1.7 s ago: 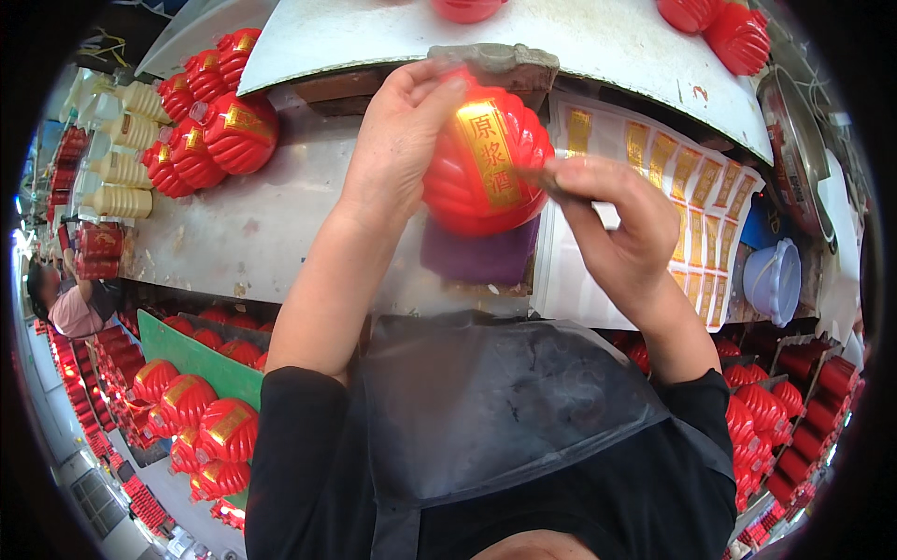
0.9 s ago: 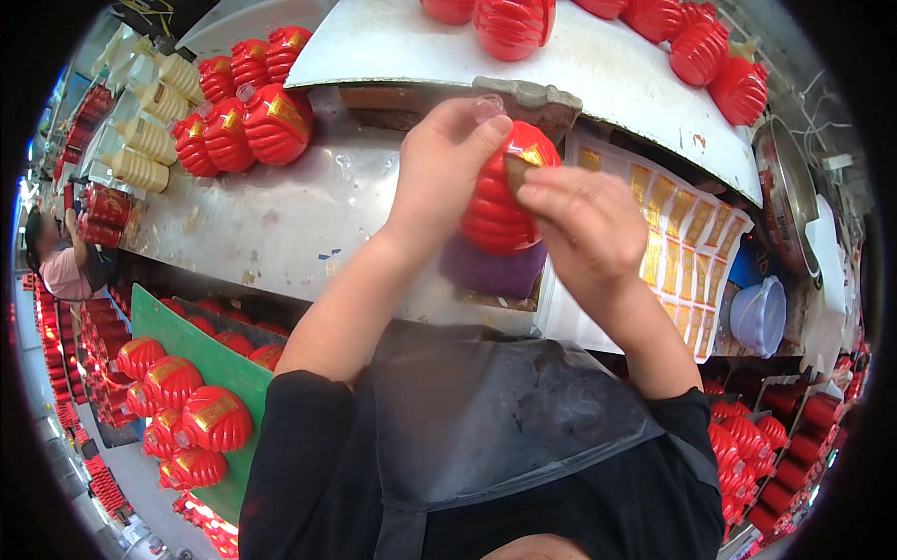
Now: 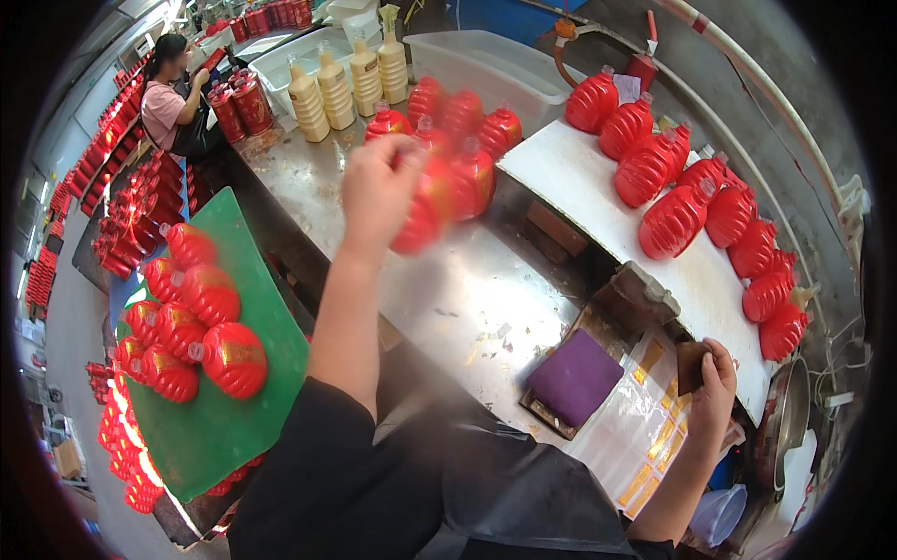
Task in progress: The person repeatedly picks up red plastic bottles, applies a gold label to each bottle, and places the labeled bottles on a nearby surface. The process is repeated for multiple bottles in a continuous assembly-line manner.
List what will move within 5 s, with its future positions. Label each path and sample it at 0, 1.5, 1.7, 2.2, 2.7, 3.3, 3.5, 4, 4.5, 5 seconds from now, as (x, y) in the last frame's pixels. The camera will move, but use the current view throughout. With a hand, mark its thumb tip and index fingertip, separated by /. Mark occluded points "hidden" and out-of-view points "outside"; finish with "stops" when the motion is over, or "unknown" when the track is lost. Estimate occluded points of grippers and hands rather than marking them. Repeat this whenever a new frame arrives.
red ribbed plastic bottle: (421, 207) (358, 122) stops
red ribbed plastic bottle: (782, 333) (803, 426) (775, 434) (781, 425) (798, 406) (619, 335) (615, 338) (619, 339) stops
dark brown flat scraper: (690, 367) hidden hidden hidden (797, 471) (622, 427) (600, 469) (628, 458) (666, 440) (651, 415)
gold label with characters: (653, 358) (653, 358) (653, 358) (653, 358) (653, 358) (650, 355) (629, 395) (602, 459) (668, 375) (630, 340)
left hand: (420, 153)/(413, 148) (457, 96)/(465, 92) (575, 208)/(586, 203) (591, 288)/(604, 282) (626, 358)/(655, 347) (618, 317)/(622, 285) (611, 312)/(615, 287) (619, 331)/(613, 289) (617, 339)/(615, 280) (638, 320)/(629, 287)
right hand: (707, 357)/(706, 341) (808, 455)/(801, 459) (790, 448)/(786, 455) (789, 437)/(783, 441) (828, 425)/(825, 423) (636, 375)/(642, 363) (607, 432)/(616, 417) (575, 491)/(588, 475) (672, 384)/(665, 381) (613, 390)/(620, 370)

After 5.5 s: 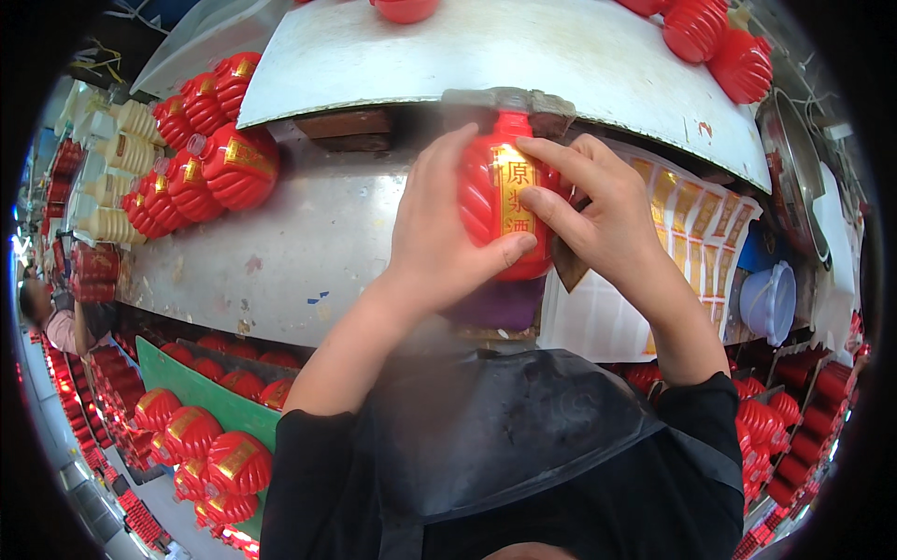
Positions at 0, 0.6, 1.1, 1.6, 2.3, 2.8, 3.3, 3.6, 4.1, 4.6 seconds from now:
dark brown flat scraper: (568, 262) (587, 260) (579, 289) (578, 285) (575, 286) (587, 276) (580, 283) (579, 282) (595, 269) (580, 270)
left hand: (517, 235)/(468, 129) (520, 228)/(494, 128) (514, 219)/(533, 167) (508, 209)/(527, 155) (509, 204)/(485, 127) (493, 191)/(485, 127) (499, 198)/(486, 129) (501, 200)/(476, 124) (508, 203)/(470, 113) (512, 216)/(507, 136)
right hand: (534, 195)/(528, 146) (541, 190)/(534, 140) (537, 226)/(550, 150) (537, 221)/(548, 145) (526, 225)/(549, 137) (546, 207)/(546, 143) (536, 211)/(546, 134) (544, 216)/(548, 145) (557, 190)/(554, 130) (538, 208)/(533, 139)

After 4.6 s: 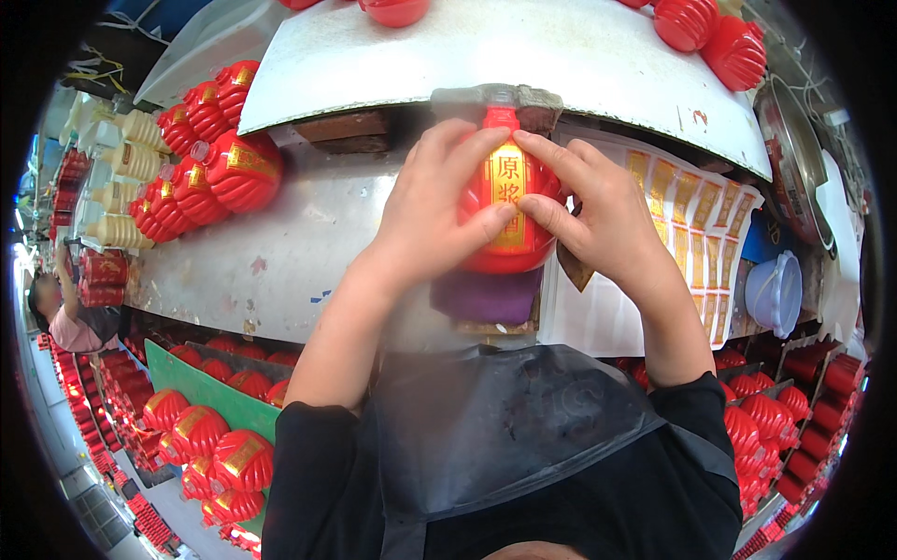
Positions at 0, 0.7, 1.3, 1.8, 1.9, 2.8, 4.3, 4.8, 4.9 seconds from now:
red ribbed plastic bottle: (506, 196) (507, 198) (504, 197) (504, 201) (502, 201) (505, 197) (517, 231) (510, 215) (512, 216)
dark brown flat scraper: (575, 262) (586, 240) (492, 252) (499, 285) (536, 231) (552, 148) (562, 150) (503, 260) (518, 270)
gold label with characters: (507, 193) (508, 195) (508, 184) (506, 187) (510, 184) (513, 195) (515, 238) (501, 207) (501, 215)
left hand: (505, 210)/(497, 131) (504, 212)/(494, 133) (470, 169)/(473, 121) (468, 167)/(467, 117) (458, 171)/(465, 118) (491, 138)/(482, 133) (504, 171)/(487, 121) (492, 144)/(487, 115) (485, 141)/(487, 116)
right hand: (531, 201)/(522, 133) (552, 156)/(547, 116) (526, 266)/(508, 261) (532, 294)/(518, 287) (538, 240)/(529, 222) (556, 159)/(546, 135) (553, 155)/(547, 112) (541, 262)/(531, 255) (539, 260)/(534, 243)

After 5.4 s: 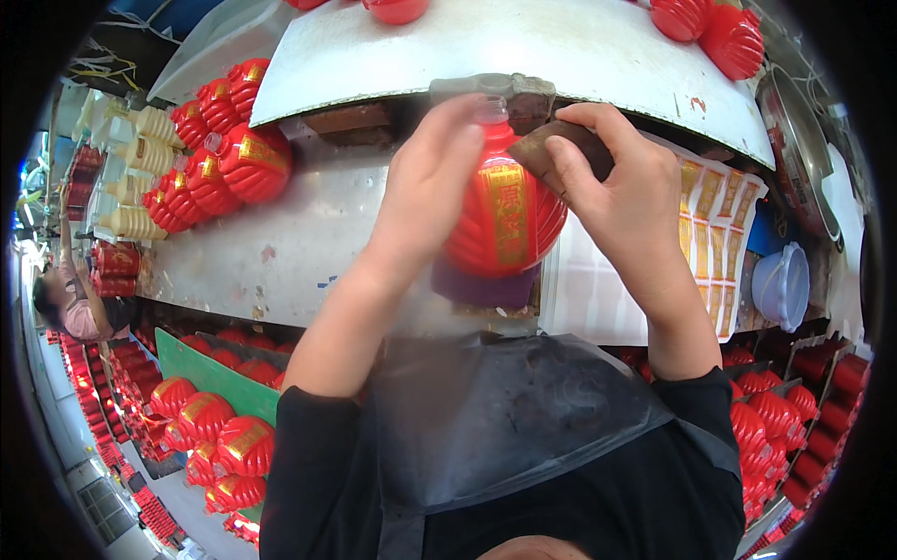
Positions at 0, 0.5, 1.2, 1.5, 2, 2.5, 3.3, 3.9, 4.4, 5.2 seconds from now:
red ribbed plastic bottle: (505, 203) (476, 181) (483, 216) (313, 222) (186, 258) (179, 266) stops
red ribbed plastic bottle: (733, 42) (733, 42) (733, 42) (733, 42) (733, 42) (733, 42) (754, 61) (808, 156) (801, 152) (720, 193)
dark brown flat scraper: (558, 151) (488, 265) (566, 170) (598, 146) (727, 151) hidden hidden hidden hidden (787, 243)
gold label with characters: (507, 213) (488, 181) (502, 211) (329, 211) hidden hidden hidden hidden hidden hidden
left hand: (476, 124)/(483, 101) (427, 95)/(436, 98) (472, 163)/(461, 138) (276, 173)/(266, 159) (150, 248)/(146, 246) (138, 246)/(125, 249) (234, 153)/(238, 135) (504, 195)/(514, 178) (506, 211)/(512, 193) (599, 251)/(631, 178)
right hand: (555, 140)/(565, 116) (510, 273)/(503, 278) (568, 163)/(569, 131) (609, 135)/(593, 85) (723, 102)/(721, 111) (797, 72)/(811, 80) (785, 50)/(785, 65) (812, 131)/(816, 129) (811, 143)/(818, 146) (776, 131)/(778, 131)

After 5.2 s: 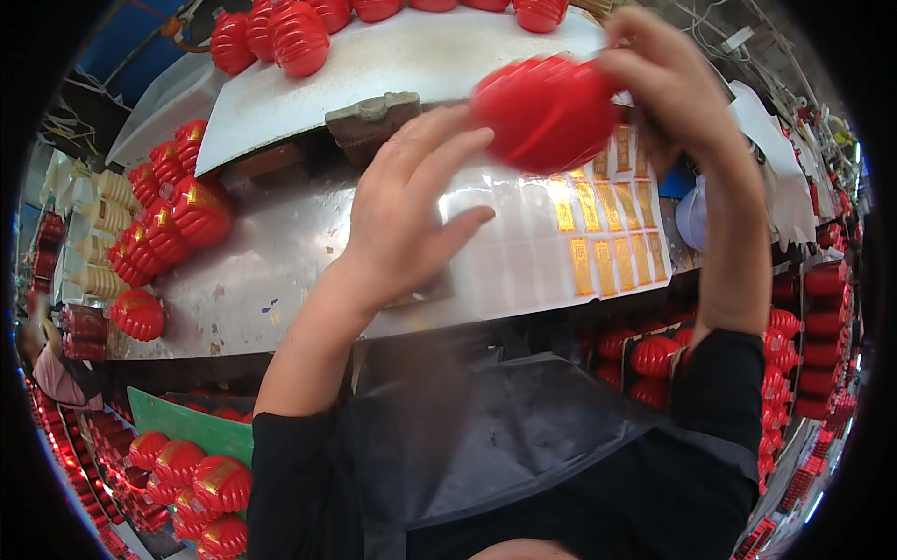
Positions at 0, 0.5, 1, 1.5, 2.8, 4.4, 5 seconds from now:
red ribbed plastic bottle: (544, 113) (390, 190) (395, 189) stops
dark brown flat scraper: (659, 144) (548, 219) (566, 268) (583, 326) (445, 216) (468, 247) (462, 227)
gold label with characters: (525, 151) (525, 150) (531, 253) (535, 283) (392, 179) stops
left hand: (474, 207)/(473, 135) (383, 182)/(347, 146) (372, 180)/(349, 153) (394, 202)/(351, 157) (411, 216)/(350, 157) (393, 192)/(360, 149) (398, 193)/(380, 138)
right hand: (604, 55)/(613, 57) (530, 170)/(528, 166) (538, 311)/(535, 279) (550, 275)/(546, 283) (403, 174)/(385, 142) (411, 203)/(418, 128) (413, 187)/(403, 141)

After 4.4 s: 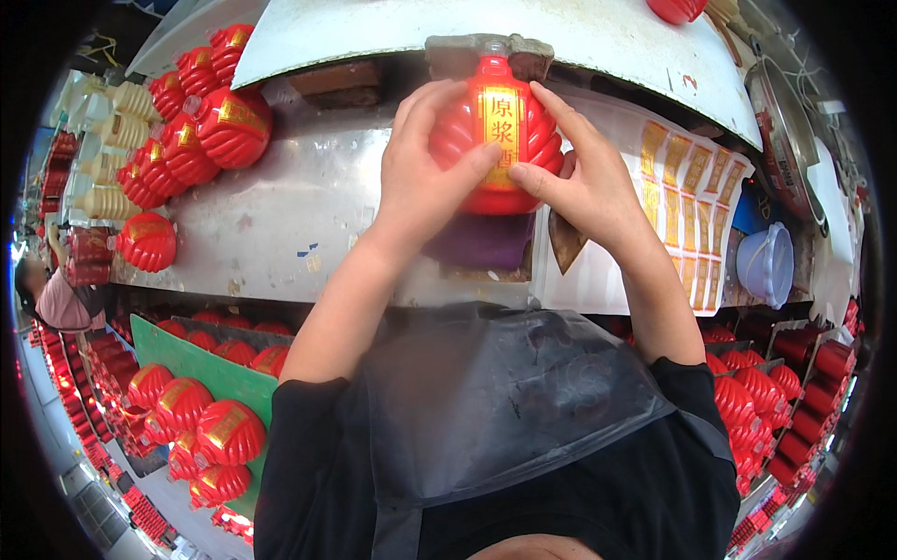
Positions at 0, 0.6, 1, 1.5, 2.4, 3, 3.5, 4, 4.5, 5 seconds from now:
red ribbed plastic bottle: (495, 143) (500, 142) (500, 144) (498, 138) (497, 145) (499, 148) (495, 144) (503, 162) (503, 167) (495, 139)
dark brown flat scraper: (565, 238) (569, 218) (588, 172) (488, 183) (526, 64) (537, 68) (512, 212) (559, 103) (550, 86) (572, 180)
gold label with characters: (499, 137) (502, 139) (503, 141) (502, 128) (503, 144) (503, 145) (499, 141) (512, 174) (511, 180) (495, 135)
left hand: (494, 151)/(459, 87) (501, 154)/(491, 82) (498, 157)/(494, 82) (476, 128)/(465, 71) (479, 141)/(454, 69) (508, 114)/(469, 69) (476, 77)/(473, 72) (462, 101)/(469, 82) (506, 113)/(473, 65) (462, 90)/(475, 76)
right hand: (513, 170)/(535, 82) (522, 153)/(519, 95) (556, 79)/(551, 68) (516, 200)/(499, 196) (519, 62)/(512, 33) (536, 63)/(532, 39) (529, 217)/(530, 212) (558, 108)/(566, 64) (552, 98)/(549, 63) (582, 160)/(575, 144)

